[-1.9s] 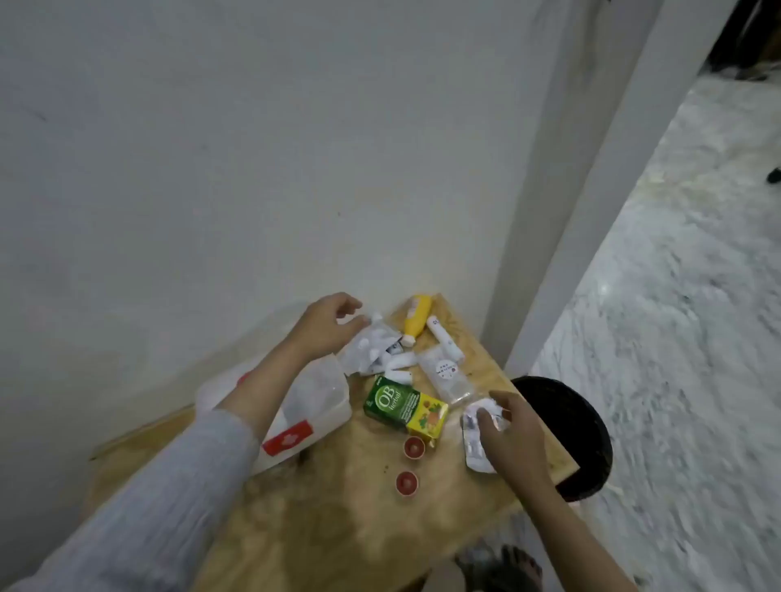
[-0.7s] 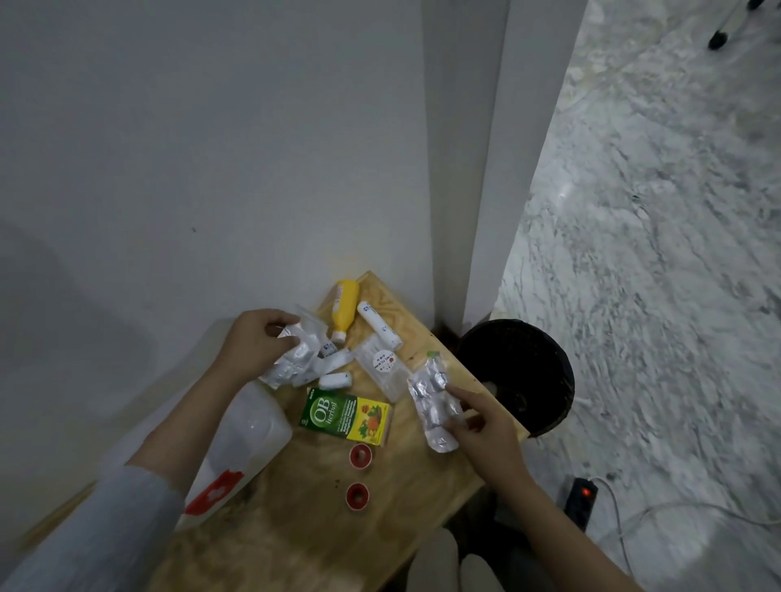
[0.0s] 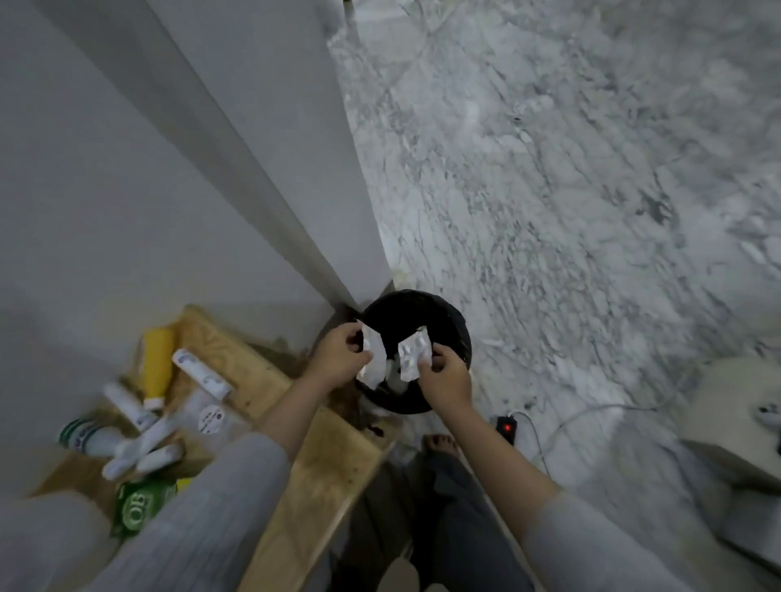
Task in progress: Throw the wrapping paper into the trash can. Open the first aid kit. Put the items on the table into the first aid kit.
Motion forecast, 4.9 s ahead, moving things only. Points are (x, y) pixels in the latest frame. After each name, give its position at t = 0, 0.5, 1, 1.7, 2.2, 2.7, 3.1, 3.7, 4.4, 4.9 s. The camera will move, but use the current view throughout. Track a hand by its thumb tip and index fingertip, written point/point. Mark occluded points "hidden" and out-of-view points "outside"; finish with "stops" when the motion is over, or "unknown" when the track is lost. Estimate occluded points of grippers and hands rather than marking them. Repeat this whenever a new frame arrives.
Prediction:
crumpled silver foil wrapper: (372, 356) (390, 379) hidden hidden hidden hidden hidden hidden hidden hidden
white first aid kit with red handle: (49, 546) (49, 546) (49, 546) (48, 542) (31, 549) (26, 580) (23, 564) (36, 526) (28, 533) (27, 533)
left hand: (374, 354)/(362, 326) (365, 359)/(346, 338) (86, 563)/(75, 522) outside outside outside outside outside outside outside
right hand: (423, 356)/(432, 344) (416, 370)/(419, 361) (161, 496)/(148, 479) outside outside outside outside outside (149, 426)/(136, 414) (138, 419)/(142, 409)

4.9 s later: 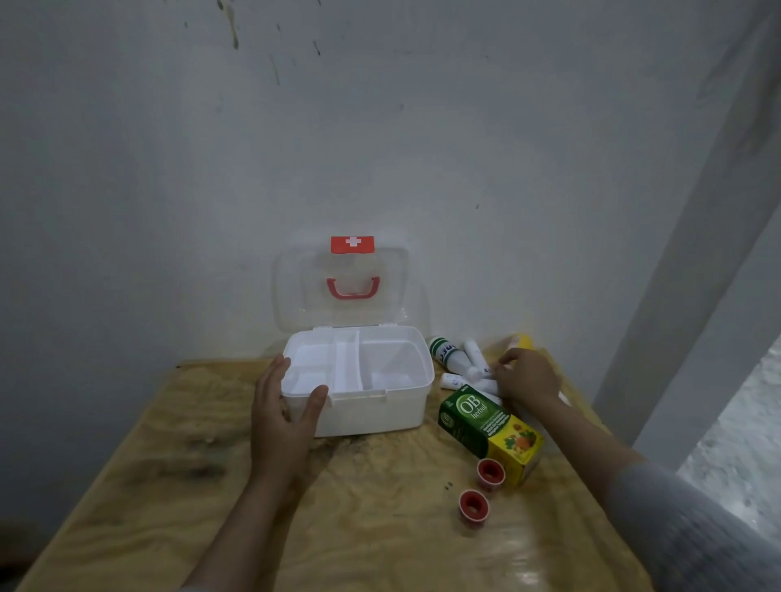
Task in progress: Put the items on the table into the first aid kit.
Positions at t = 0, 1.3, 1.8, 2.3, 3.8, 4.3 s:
yellow bottle with white cap: (520, 344) (380, 376) stops
green and yellow medicine box: (491, 432) (491, 432) (491, 432) (486, 430) (367, 364) (365, 373)
right hand: (497, 365)/(496, 365) (381, 368)/(379, 356) (524, 413)/(524, 399) (510, 466)/(518, 438) (390, 363)/(396, 355) (391, 314)/(384, 334)

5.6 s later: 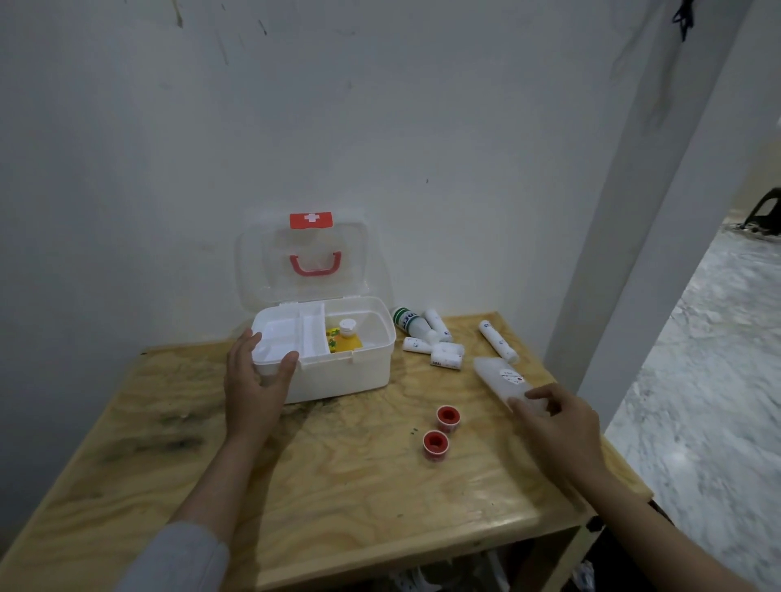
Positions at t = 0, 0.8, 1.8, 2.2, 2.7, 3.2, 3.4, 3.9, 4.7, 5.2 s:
clear plastic container with round label: (505, 381) (360, 305) (340, 318) (337, 319) hidden hidden hidden hidden hidden hidden
long white gauze roll: (497, 341) (497, 341) (497, 341) (497, 341) (497, 341) (497, 341) (497, 341) (486, 332) (308, 330) (309, 333)
right hand: (513, 400)/(525, 397) (378, 317)/(372, 292) (364, 310)/(358, 303) (354, 302)/(358, 309) (344, 283)/(335, 316) (428, 287)/(429, 296) (482, 329)/(487, 327) (495, 346)/(491, 338) (309, 338)/(311, 325) (384, 327)/(380, 319)

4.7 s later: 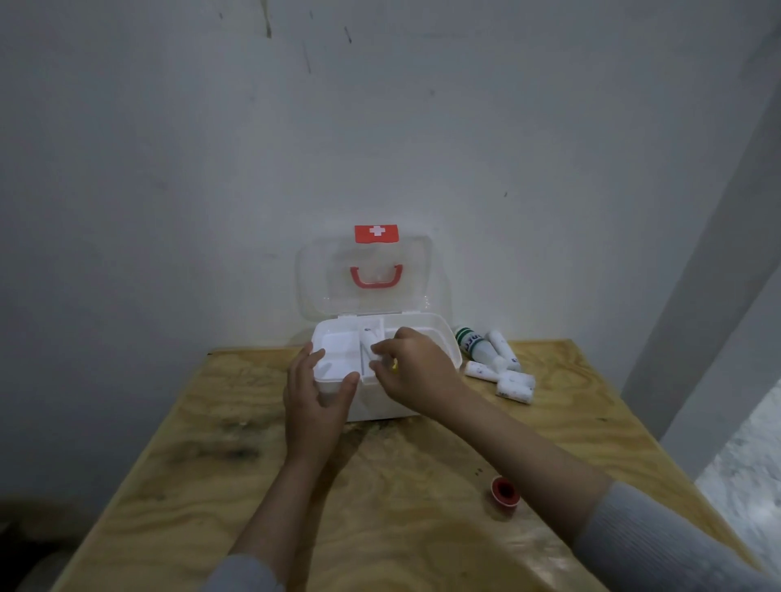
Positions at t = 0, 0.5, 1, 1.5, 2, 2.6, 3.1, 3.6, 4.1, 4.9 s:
white bottle with green label: (477, 347) (477, 347) (477, 347) (477, 346) (481, 320) (440, 351) stops
bunch of white gauze rolls: (498, 364) (498, 364) (498, 364) (498, 364) (498, 364) (498, 364) (498, 364) (491, 355) (501, 337) (432, 324)
right hand: (372, 359)/(374, 344) (453, 354)/(449, 345) (513, 401)/(513, 384) (489, 364)/(501, 354) (504, 333)/(511, 322) (442, 332)/(441, 324) (477, 336)/(479, 325) (486, 370)/(494, 361) (498, 354)/(509, 347) (442, 331)/(423, 310)

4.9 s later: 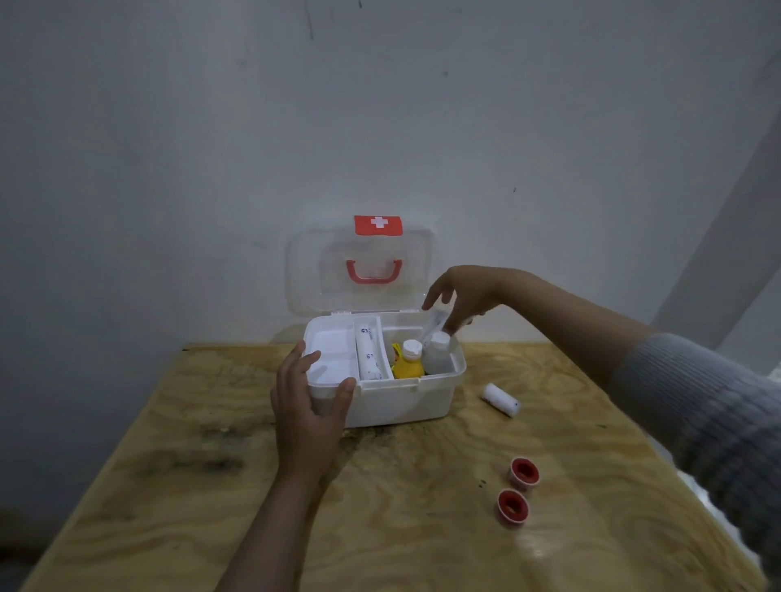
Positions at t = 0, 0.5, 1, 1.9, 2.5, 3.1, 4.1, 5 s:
short white gauze roll: (500, 399) (500, 399) (498, 397) (349, 358) (331, 372) stops
pair of red and white tape rolls: (519, 491) (519, 491) (519, 491) hidden hidden (519, 500) (511, 468) (330, 338)
right hand: (444, 333)/(423, 308) (463, 314)/(460, 295) (496, 399)/(499, 395) (357, 353)/(348, 343) (375, 346)/(367, 334) (528, 510)/(514, 482) (508, 492)/(506, 478) (321, 346)/(326, 336)

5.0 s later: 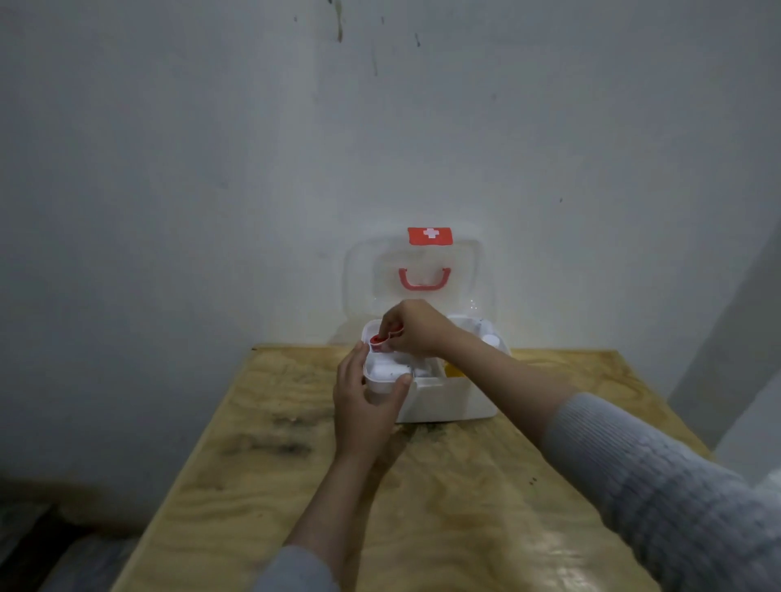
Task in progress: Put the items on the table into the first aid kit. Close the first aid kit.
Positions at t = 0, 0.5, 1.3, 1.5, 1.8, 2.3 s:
left hand: (405, 374)/(368, 340) (407, 375)/(368, 341) (409, 376)/(359, 336) (412, 386)/(344, 334) (418, 391)/(388, 342) (394, 383)/(385, 348)
right hand: (378, 346)/(382, 338) (438, 269)/(431, 247) (452, 294)/(450, 269) (459, 342)/(457, 314) (456, 401)/(457, 360) (443, 386)/(453, 342)

